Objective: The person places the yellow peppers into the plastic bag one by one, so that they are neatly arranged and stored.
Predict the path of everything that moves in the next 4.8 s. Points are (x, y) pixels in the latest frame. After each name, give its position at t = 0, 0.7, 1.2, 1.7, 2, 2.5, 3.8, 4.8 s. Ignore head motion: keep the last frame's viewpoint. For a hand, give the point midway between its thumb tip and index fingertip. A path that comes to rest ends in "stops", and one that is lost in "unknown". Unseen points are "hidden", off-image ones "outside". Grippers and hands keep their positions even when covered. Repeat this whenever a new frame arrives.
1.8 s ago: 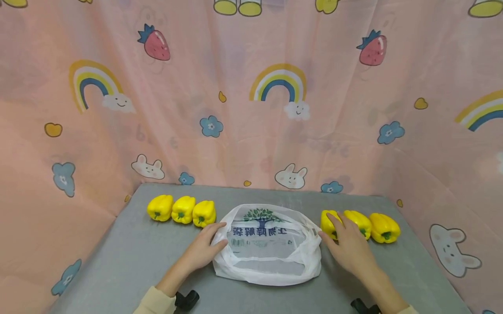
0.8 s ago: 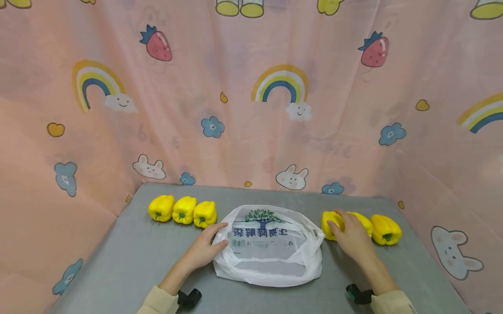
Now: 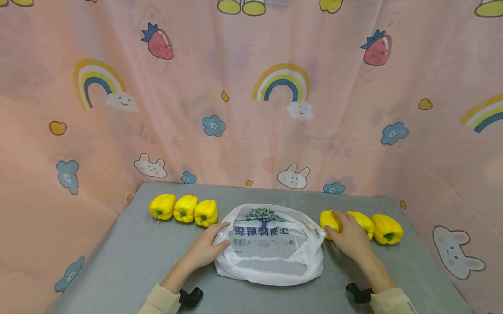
yellow bell pepper: (331, 223) (330, 220) (332, 215) (324, 209) (316, 208) (300, 207) (258, 220) (244, 222)
right hand: (334, 218) (332, 216) (335, 211) (327, 206) (320, 205) (303, 204) (263, 214) (251, 215)

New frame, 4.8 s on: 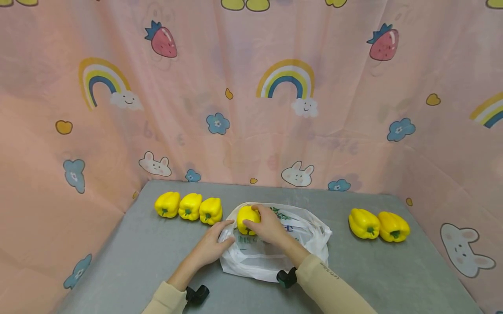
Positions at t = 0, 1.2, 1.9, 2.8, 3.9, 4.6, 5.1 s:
right hand: (255, 213) (288, 211) (313, 206) (345, 205) (373, 210) (367, 214) (359, 214)

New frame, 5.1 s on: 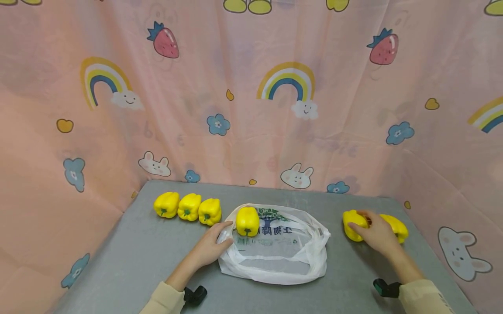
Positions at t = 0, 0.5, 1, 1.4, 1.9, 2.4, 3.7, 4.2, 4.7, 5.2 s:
yellow bell pepper: (356, 225) (351, 224) (343, 220) (336, 218) (333, 214) (324, 210) (281, 215) (272, 221) stops
right hand: (358, 216) (355, 215) (347, 212) (342, 210) (339, 205) (330, 202) (288, 207) (280, 213) (279, 215) (290, 213)

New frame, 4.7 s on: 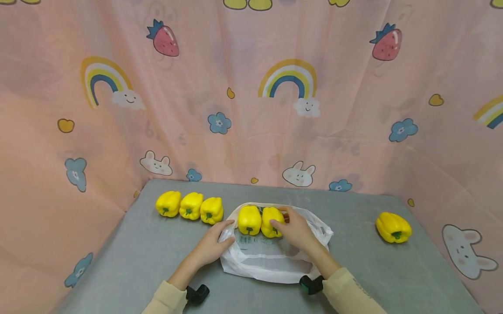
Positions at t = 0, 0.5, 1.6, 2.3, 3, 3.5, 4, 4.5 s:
right hand: (281, 214) (292, 212) (330, 208) (358, 211) (390, 211) (403, 213) (402, 217) (398, 219)

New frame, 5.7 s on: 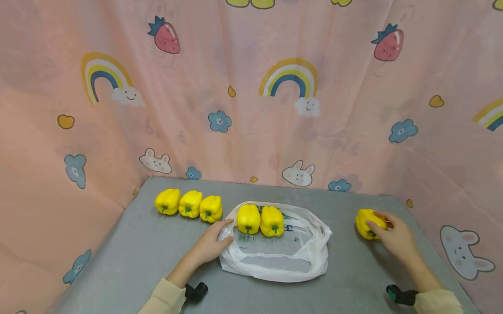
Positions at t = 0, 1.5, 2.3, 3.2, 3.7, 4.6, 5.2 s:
yellow bell pepper: (370, 224) (342, 212) (321, 208) (302, 214) (297, 219) stops
right hand: (377, 216) (349, 205) (328, 202) (308, 207) (303, 211) (304, 213) (318, 212)

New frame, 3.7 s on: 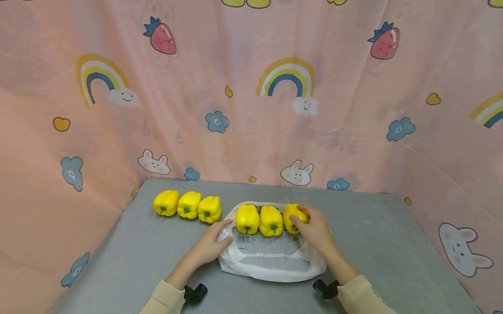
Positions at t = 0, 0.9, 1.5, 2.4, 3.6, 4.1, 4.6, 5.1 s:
left hand: (240, 228) (240, 227) (240, 227) (240, 226) (228, 211) (222, 198) (222, 200) (229, 203)
right hand: (302, 210) (302, 213) (316, 211) (320, 229) (318, 233) stops

